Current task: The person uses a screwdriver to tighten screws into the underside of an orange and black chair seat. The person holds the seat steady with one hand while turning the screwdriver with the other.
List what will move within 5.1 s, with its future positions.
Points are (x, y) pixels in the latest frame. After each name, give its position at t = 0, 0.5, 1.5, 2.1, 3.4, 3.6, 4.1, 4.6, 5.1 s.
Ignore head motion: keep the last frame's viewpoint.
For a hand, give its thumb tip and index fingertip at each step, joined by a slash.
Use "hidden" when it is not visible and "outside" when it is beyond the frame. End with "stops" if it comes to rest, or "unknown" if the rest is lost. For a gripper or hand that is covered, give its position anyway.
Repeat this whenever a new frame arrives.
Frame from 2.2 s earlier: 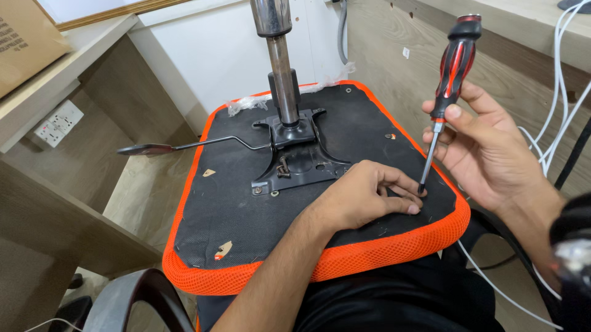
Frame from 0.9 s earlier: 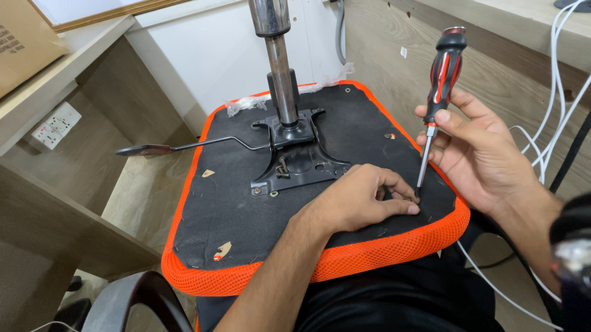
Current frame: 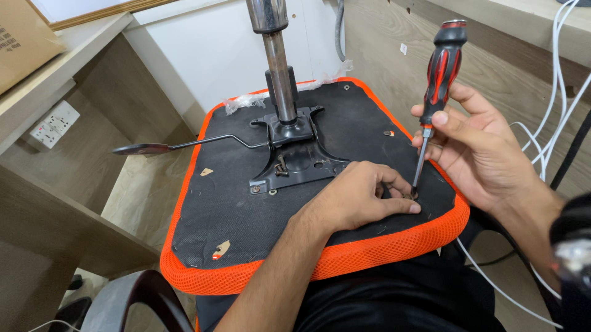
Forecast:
red and black screwdriver: (435, 99) (431, 101) (420, 106) (417, 107) (415, 112) (415, 112) (410, 114) (407, 122) (408, 120)
left hand: (417, 214)/(405, 199) (415, 216)/(414, 199) (414, 204)/(411, 202) (417, 211)/(404, 204) (419, 215)/(403, 207) (419, 215)/(409, 206) (415, 218)/(407, 204) (418, 216)/(417, 204) (418, 219)/(423, 199)
right hand: (441, 117)/(438, 82) (438, 122)/(431, 83) (425, 128)/(413, 106) (428, 123)/(414, 101) (428, 128)/(410, 101) (427, 132)/(412, 97) (420, 137)/(407, 98) (418, 146)/(407, 106) (417, 144)/(403, 105)

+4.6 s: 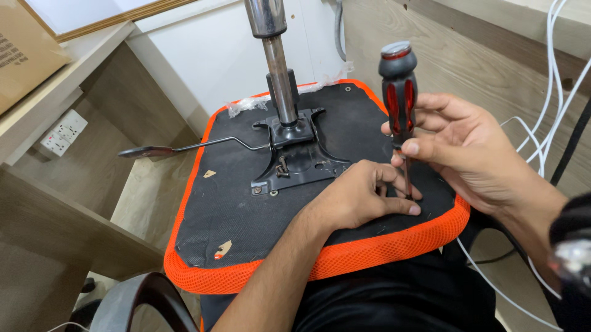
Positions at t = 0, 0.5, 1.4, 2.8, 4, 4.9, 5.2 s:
red and black screwdriver: (402, 120) (403, 118) (411, 113) (404, 113) (409, 110) (406, 115) (402, 115)
left hand: (416, 214)/(415, 201) (417, 217)/(422, 197) (414, 214)/(416, 196) (410, 206)/(420, 193) (414, 203)/(420, 193) (408, 204)/(411, 198) (413, 200)/(421, 192)
right hand: (413, 144)/(402, 104) (413, 142)/(398, 103) (412, 142)/(405, 104) (414, 132)/(397, 107) (414, 129)/(397, 103) (411, 139)/(400, 106) (413, 134)/(398, 102)

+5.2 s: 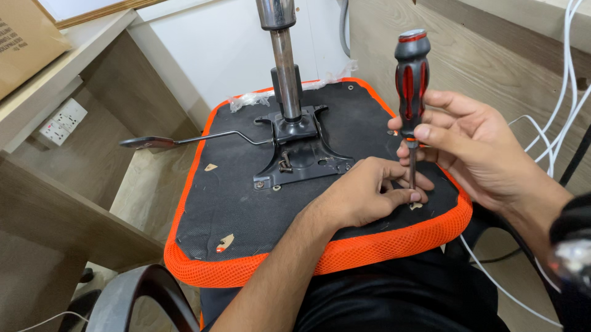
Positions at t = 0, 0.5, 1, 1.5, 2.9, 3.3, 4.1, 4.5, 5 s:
left hand: (420, 197)/(428, 189) (420, 197)/(426, 190) (420, 197)/(421, 195) (424, 196)/(426, 193) (416, 201)/(427, 191) (410, 208)/(416, 196) (421, 200)/(429, 191) stops
right hand: (423, 130)/(408, 98) (421, 130)/(407, 97) (425, 127)/(408, 94) (427, 124)/(407, 102) (415, 142)/(406, 99) (415, 140)/(408, 105) (421, 137)/(407, 105) stops

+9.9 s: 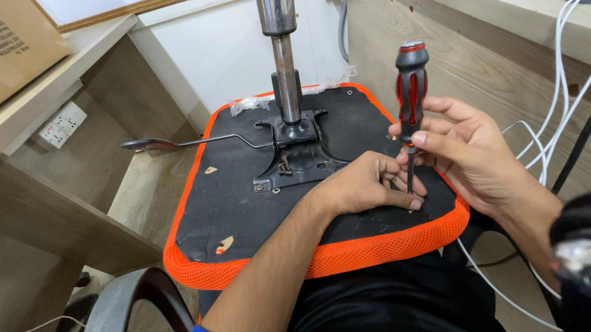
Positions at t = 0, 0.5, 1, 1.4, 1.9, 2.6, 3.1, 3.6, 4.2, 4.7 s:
right hand: (420, 136)/(409, 104) (421, 137)/(408, 108) (423, 132)/(401, 111) (425, 134)/(405, 109) (421, 137)/(403, 114) (424, 134)/(405, 112) (422, 135)/(411, 108) (431, 125)/(408, 109) (428, 130)/(405, 110) (425, 138)/(410, 109)

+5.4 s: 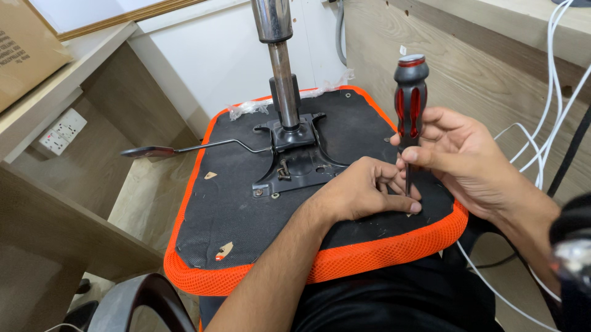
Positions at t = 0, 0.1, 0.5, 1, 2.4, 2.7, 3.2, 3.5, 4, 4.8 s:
right hand: (411, 152)/(400, 118) (415, 146)/(400, 121) (413, 152)/(403, 120) (414, 150)/(404, 115) (415, 149)/(401, 120) (424, 144)/(401, 116) (425, 139)/(401, 120) (412, 150)/(401, 121) (415, 152)/(398, 124) (412, 155)/(403, 123)

